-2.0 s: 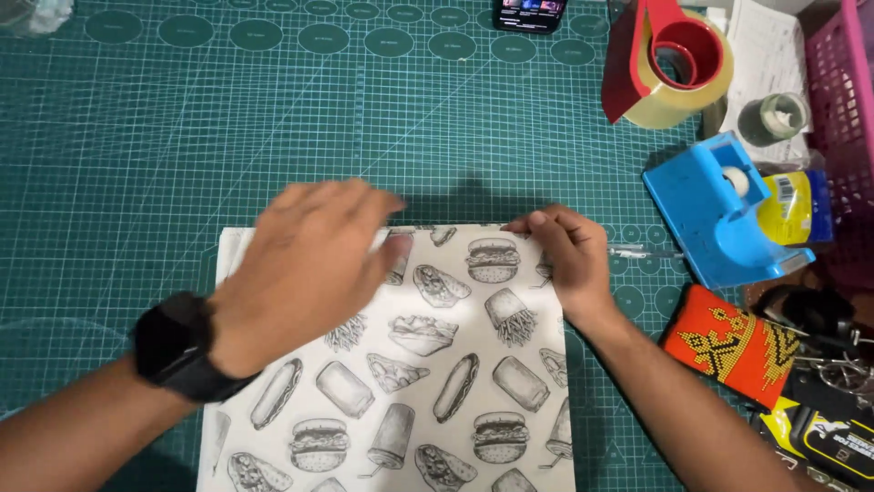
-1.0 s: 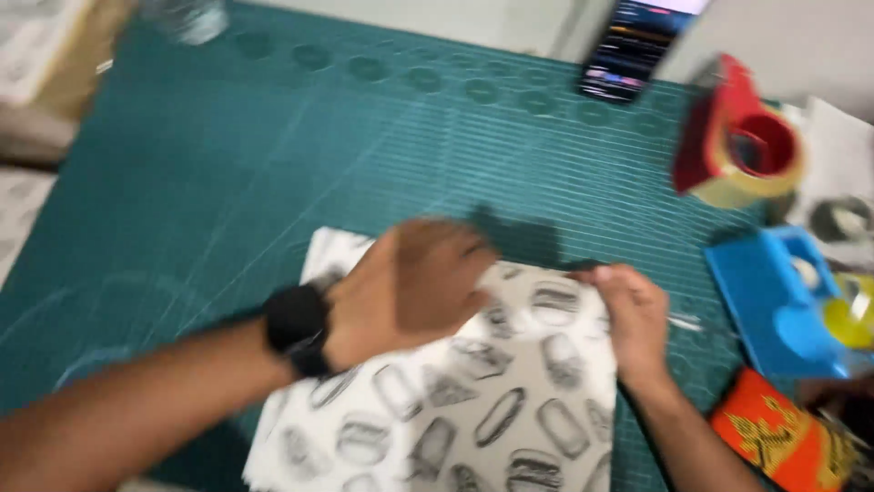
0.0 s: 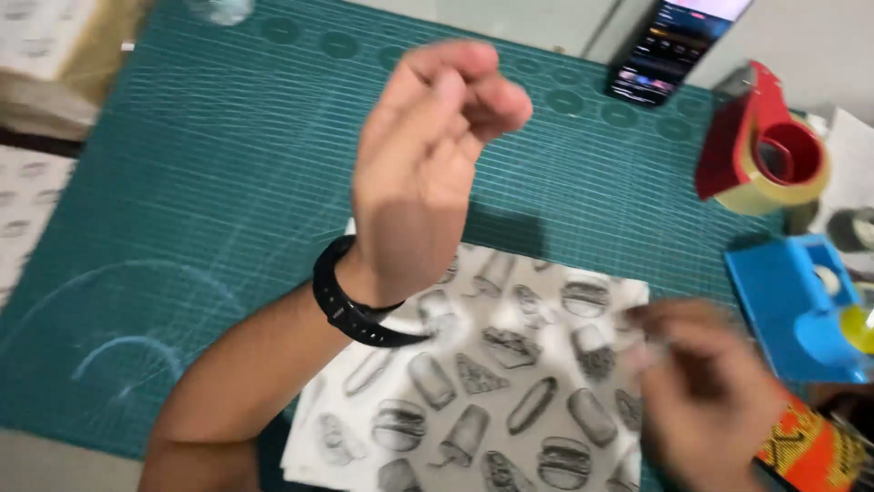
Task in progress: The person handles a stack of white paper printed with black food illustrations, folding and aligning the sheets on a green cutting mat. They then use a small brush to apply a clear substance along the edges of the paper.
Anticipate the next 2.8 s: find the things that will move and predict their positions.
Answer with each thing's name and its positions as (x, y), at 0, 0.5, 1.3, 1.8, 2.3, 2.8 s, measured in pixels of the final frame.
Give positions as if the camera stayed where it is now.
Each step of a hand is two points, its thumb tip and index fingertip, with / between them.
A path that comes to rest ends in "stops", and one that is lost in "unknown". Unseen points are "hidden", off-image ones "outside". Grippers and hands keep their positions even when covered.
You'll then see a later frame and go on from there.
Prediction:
right hand: (634, 343)/(660, 312) (248, 427)/(308, 300) outside/(322, 283) (296, 472)/(334, 330) (360, 434)/(368, 397) (301, 429)/(301, 422)

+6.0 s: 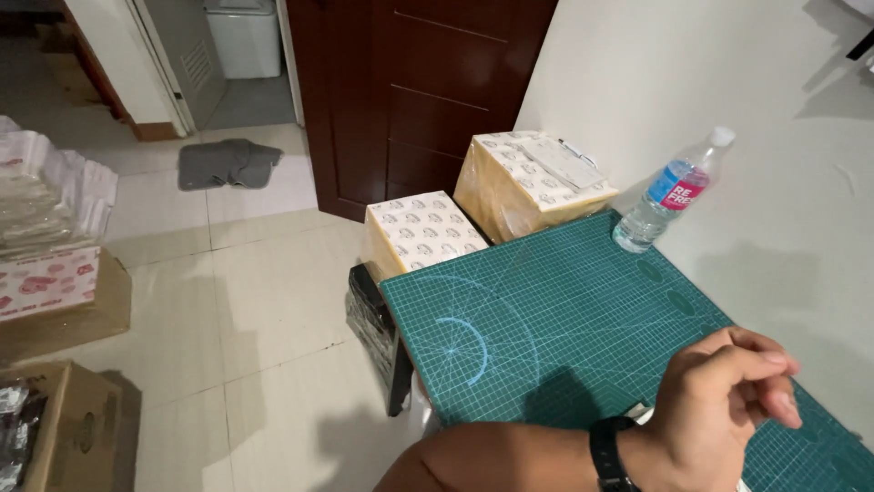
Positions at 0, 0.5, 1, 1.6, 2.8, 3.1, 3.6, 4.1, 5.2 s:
stack of white food-print paper sheets: (639, 414) (639, 414) (639, 414) (639, 414) outside outside outside outside outside
left hand: (775, 359)/(783, 363) (705, 321)/(710, 322) outside outside outside outside outside outside outside

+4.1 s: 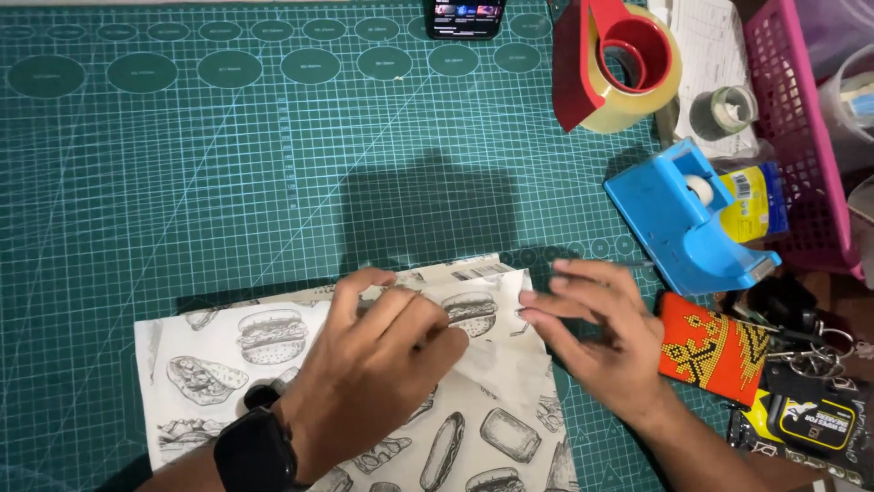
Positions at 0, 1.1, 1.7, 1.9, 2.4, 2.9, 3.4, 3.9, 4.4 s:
left hand: (444, 326)/(446, 345) (456, 328)/(457, 335) (428, 328)/(453, 338) (414, 324)/(453, 333) (421, 324)/(454, 342) (420, 324)/(463, 335) (432, 324)/(454, 334) (416, 323)/(451, 336) (424, 322)/(455, 337)
right hand: (526, 323)/(550, 286) (544, 319)/(568, 287) (524, 324)/(543, 299) (549, 328)/(557, 300) (538, 318)/(550, 285) (527, 325)/(543, 296) (546, 335)/(556, 313) (539, 312)/(551, 282) (526, 319)/(546, 288)

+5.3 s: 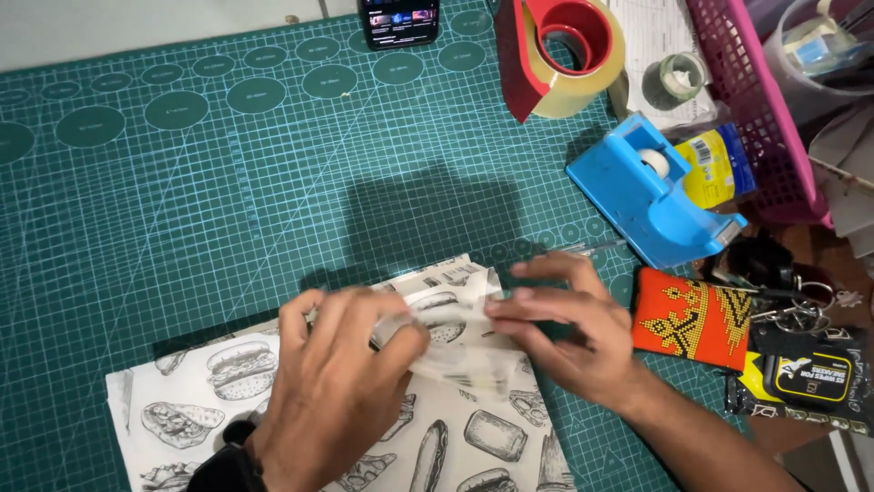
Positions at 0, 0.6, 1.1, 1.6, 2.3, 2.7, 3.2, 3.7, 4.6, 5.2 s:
left hand: (393, 336)/(407, 346) (384, 339)/(412, 338) (383, 337)/(410, 351) (387, 337)/(407, 347) (376, 339)/(408, 349) (380, 340)/(408, 349) (386, 339)/(408, 344) (386, 339)/(408, 347) (394, 340)/(408, 342) (374, 335)/(408, 340)
right hand: (504, 320)/(513, 299) (489, 311)/(504, 285) (495, 311)/(504, 282) (497, 313)/(502, 290) (499, 311)/(506, 283) (502, 306)/(505, 280) (495, 305)/(501, 280) (493, 311)/(499, 283) (498, 317)/(509, 293) (501, 314)/(508, 280)

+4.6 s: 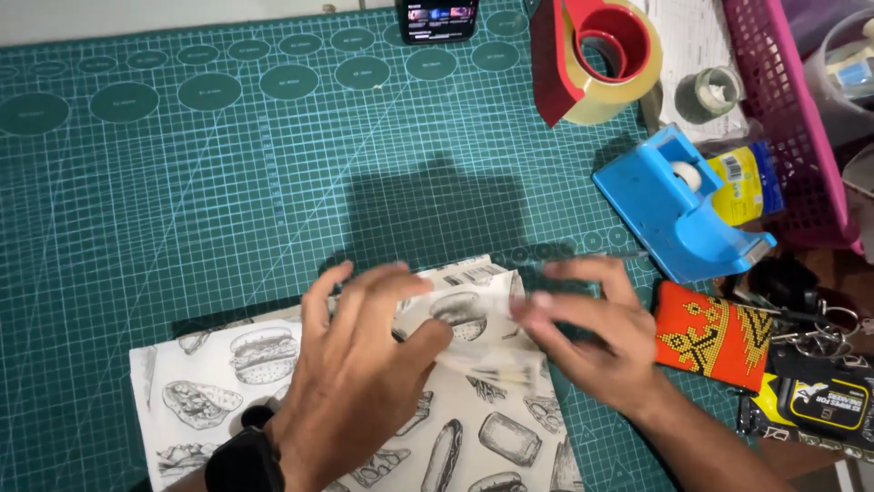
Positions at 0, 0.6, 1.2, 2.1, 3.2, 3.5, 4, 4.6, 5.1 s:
left hand: (420, 338)/(434, 340) (401, 331)/(435, 338) (411, 337)/(434, 346) (404, 340)/(436, 349) (406, 340)/(432, 341) stops
right hand: (523, 321)/(538, 298) (527, 318)/(537, 285) (511, 315)/(526, 287) (514, 319)/(524, 290) (531, 327)/(542, 294) (527, 326)/(534, 309) (537, 329)/(557, 302) (516, 319)/(523, 280) (539, 327)/(545, 296)

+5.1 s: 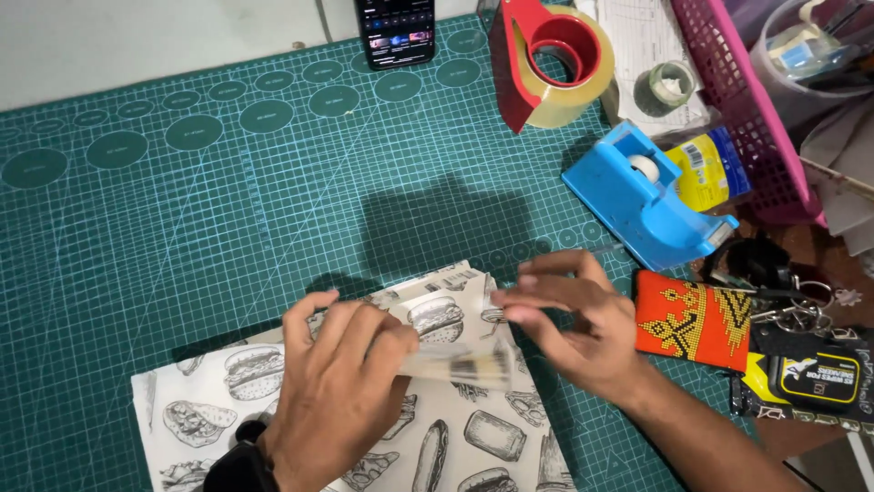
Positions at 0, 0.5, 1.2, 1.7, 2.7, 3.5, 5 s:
stack of white food-print paper sheets: (355, 432) (353, 432) (354, 436) (358, 431) (372, 426) (355, 421) (322, 444)
left hand: (389, 342)/(409, 343) (388, 337)/(408, 349) (401, 345)/(418, 350) (416, 353)/(421, 344) (410, 350)/(416, 346) (395, 352)/(413, 355) (391, 350)/(407, 337)
right hand: (509, 321)/(511, 292) (498, 317)/(506, 281) (486, 325)/(496, 308) (492, 335)/(509, 306) (504, 314)/(506, 299) (500, 332)/(494, 313) (500, 379)/(510, 295)

